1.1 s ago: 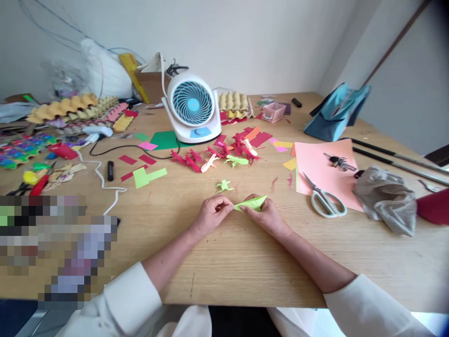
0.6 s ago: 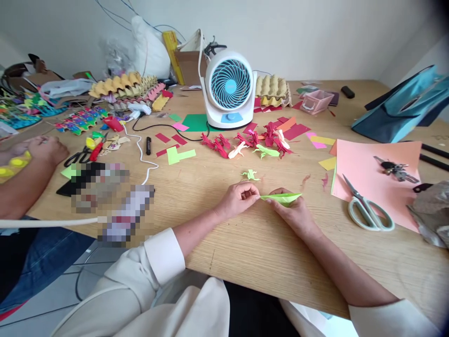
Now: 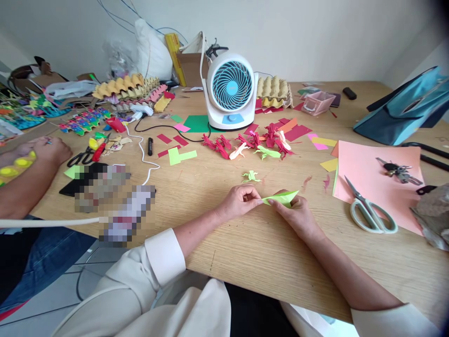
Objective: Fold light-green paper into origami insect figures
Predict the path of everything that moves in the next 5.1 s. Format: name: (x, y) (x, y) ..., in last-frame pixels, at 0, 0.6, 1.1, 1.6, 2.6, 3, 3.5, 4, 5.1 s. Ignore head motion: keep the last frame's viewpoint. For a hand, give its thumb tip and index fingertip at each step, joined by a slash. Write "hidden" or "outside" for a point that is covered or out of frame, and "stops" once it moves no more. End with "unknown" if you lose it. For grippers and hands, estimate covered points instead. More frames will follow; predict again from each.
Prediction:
light-green folded paper triangle: (281, 198) (271, 200) (264, 204) (261, 207) (263, 216) (263, 217) (259, 208) (270, 198) (273, 200)
left hand: (264, 201)/(258, 203) (263, 201)/(256, 203) (263, 201)/(255, 203) (262, 199)/(253, 201) (264, 207)/(256, 210) (262, 208)/(255, 209) (264, 200)/(256, 204) (262, 198)/(256, 204) (256, 190)/(251, 196)
right hand: (268, 202)/(274, 205) (268, 202)/(272, 206) (267, 202)/(272, 207) (268, 200)/(271, 208) (262, 206)/(267, 209) (267, 204)/(269, 208) (264, 204)/(268, 208) (273, 196)/(278, 204) (276, 194)/(279, 200)

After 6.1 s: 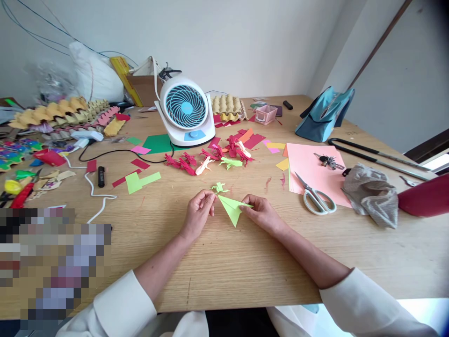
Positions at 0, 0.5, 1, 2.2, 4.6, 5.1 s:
left hand: (215, 195)/(217, 201) (220, 201)/(220, 208) (229, 211)/(229, 207) (222, 204)/(225, 200) (234, 226)/(238, 214) (235, 228)/(238, 214)
right hand: (239, 206)/(244, 211) (239, 208)/(238, 209) (240, 212)/(234, 210) (243, 214)/(239, 216) unknown

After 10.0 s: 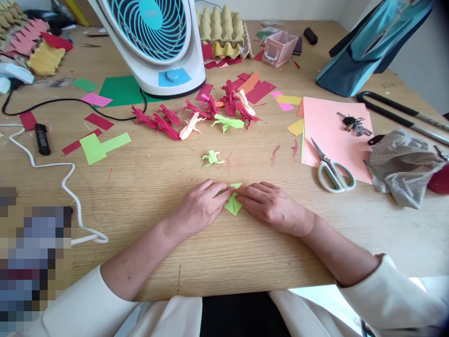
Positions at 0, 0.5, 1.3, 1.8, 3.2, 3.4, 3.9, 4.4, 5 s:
left hand: (227, 200)/(234, 190) (227, 200)/(234, 191) (225, 203)/(235, 193) (223, 203)/(237, 194) (221, 205)/(236, 194) (221, 206)/(237, 197) (220, 208)/(238, 197) (233, 213)/(241, 193) (240, 244)/(243, 201)
right hand: (245, 206)/(237, 201) (245, 207)/(238, 202) (244, 206)/(237, 203) (247, 205)/(238, 204) (251, 199)/(237, 200) (251, 199)/(237, 200) (256, 200)/(245, 209) (260, 201)/(252, 214) (258, 198)/(253, 210)

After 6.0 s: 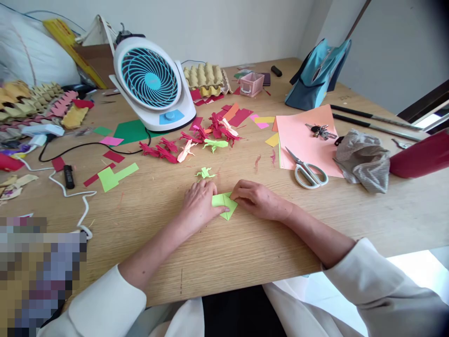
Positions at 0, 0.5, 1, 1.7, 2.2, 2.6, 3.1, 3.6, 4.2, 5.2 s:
left hand: (226, 208)/(215, 197) (226, 204)/(225, 194) (222, 200)/(221, 194) (219, 201)/(220, 191) (219, 197)/(220, 200) (219, 195)/(221, 198) (216, 193)/(222, 194) (208, 181)/(221, 194) (222, 201)/(224, 197) (223, 207)/(231, 206)

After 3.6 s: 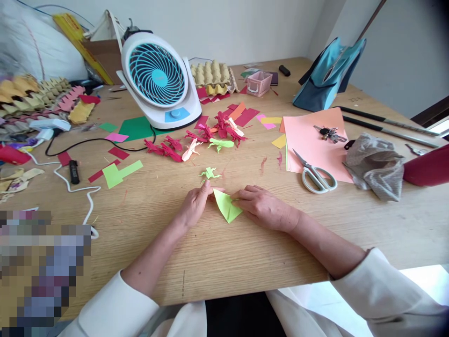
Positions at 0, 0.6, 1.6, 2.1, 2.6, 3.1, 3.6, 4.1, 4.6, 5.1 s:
light-green folded paper triangle: (228, 206) (232, 208) (236, 212) (236, 209) stops
left hand: (213, 182)/(226, 196) (226, 202)/(229, 199) (228, 209)/(236, 208) (227, 215)/(235, 212) (227, 217)/(235, 214) (228, 216)/(234, 216) (228, 219)/(236, 217) stops
right hand: (242, 207)/(235, 209) (241, 208)/(235, 208) (243, 206)/(236, 207) (243, 206)/(237, 207) (243, 209)/(237, 207) (243, 211)/(239, 211) (248, 211)/(236, 212) (247, 214)/(238, 215) (249, 217)/(240, 217) (250, 219)/(243, 219)

